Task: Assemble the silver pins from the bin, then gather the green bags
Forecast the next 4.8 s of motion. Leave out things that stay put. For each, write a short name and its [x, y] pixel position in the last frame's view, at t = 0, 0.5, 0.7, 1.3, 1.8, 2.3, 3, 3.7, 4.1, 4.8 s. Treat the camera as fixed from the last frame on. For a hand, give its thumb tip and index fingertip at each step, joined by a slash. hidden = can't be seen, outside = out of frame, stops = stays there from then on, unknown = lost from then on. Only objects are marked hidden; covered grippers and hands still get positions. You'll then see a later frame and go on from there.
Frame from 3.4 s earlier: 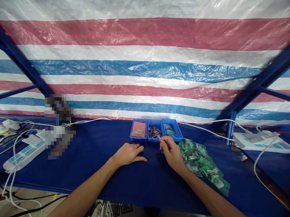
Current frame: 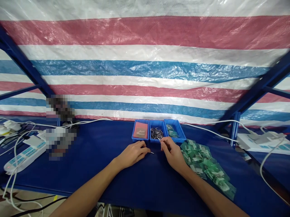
small black part with silver prongs: [150, 152] [151, 152] [150, 152] [149, 154] [148, 154] [147, 155] [145, 156] [143, 157] [143, 155] [143, 153]

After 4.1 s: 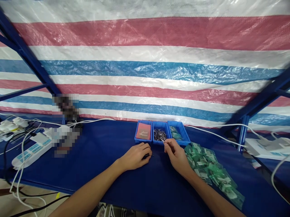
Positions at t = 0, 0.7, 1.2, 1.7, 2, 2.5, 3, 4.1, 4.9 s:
left hand: [150, 157]/[151, 157] [146, 156]/[152, 155] [146, 156]/[150, 153] [148, 156]/[149, 156] [148, 156]/[147, 155] [149, 157]/[147, 154] [149, 157]/[150, 155] [149, 155]/[149, 156] [148, 154]/[146, 154]

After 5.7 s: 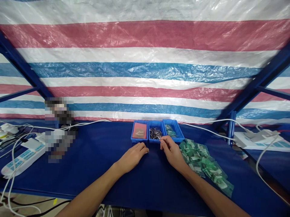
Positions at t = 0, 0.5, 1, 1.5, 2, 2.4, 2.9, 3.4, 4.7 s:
left hand: [147, 152]/[150, 153] [148, 151]/[149, 153] [149, 154]/[152, 153] [148, 151]/[150, 151] [146, 150]/[149, 152] [148, 150]/[147, 155] [147, 150]/[146, 154] [148, 152]/[145, 157] [149, 151]/[146, 157]

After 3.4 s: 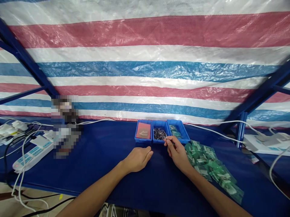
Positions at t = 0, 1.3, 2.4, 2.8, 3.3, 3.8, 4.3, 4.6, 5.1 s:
left hand: [152, 152]/[149, 157] [153, 152]/[150, 158] [156, 157]/[154, 158] [155, 154]/[153, 157] [154, 151]/[149, 155] [151, 151]/[150, 156] [153, 153]/[153, 157] stops
right hand: [167, 139]/[165, 140] [167, 139]/[164, 140] [167, 139]/[164, 140] [164, 142]/[164, 144] [171, 136]/[165, 138] [156, 153]/[156, 153] [156, 152]/[156, 154] stops

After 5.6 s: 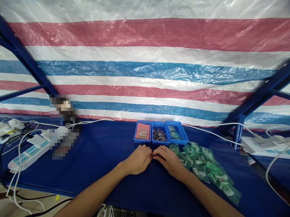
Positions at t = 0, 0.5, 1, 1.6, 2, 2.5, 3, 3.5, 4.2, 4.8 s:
left hand: [151, 155]/[150, 159] [151, 156]/[150, 161] [152, 155]/[150, 161] [153, 152]/[155, 151] [153, 152]/[151, 156] [153, 152]/[150, 157] [152, 149]/[154, 150] [152, 150]/[154, 150] [152, 149]/[152, 153] [151, 148]/[149, 154]
right hand: [155, 156]/[153, 157] [155, 155]/[154, 157] [155, 154]/[155, 160] [158, 149]/[159, 154] [158, 149]/[159, 155] [157, 150]/[158, 156] [158, 148]/[158, 154] [159, 148]/[158, 153] stops

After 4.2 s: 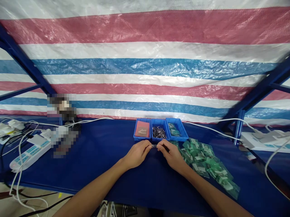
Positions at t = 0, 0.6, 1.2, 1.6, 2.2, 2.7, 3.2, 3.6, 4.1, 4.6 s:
small black part with silver prongs: [152, 146] [152, 146] [151, 145] [152, 147] [153, 147] [152, 148] [153, 150] [152, 150] [152, 152] [152, 153]
thin silver pin: [156, 146] [156, 145] [161, 143] [163, 139] [166, 138] [164, 138] [166, 138] [164, 138] [167, 137] [163, 141]
right hand: [158, 144]/[159, 150] [158, 145]/[158, 148] [166, 139]/[167, 148] [165, 138]/[165, 143] [166, 136]/[167, 145] [166, 137]/[167, 141] [167, 136]/[167, 146] [165, 138]/[166, 142] [168, 135]/[170, 146] [164, 142]/[163, 145]

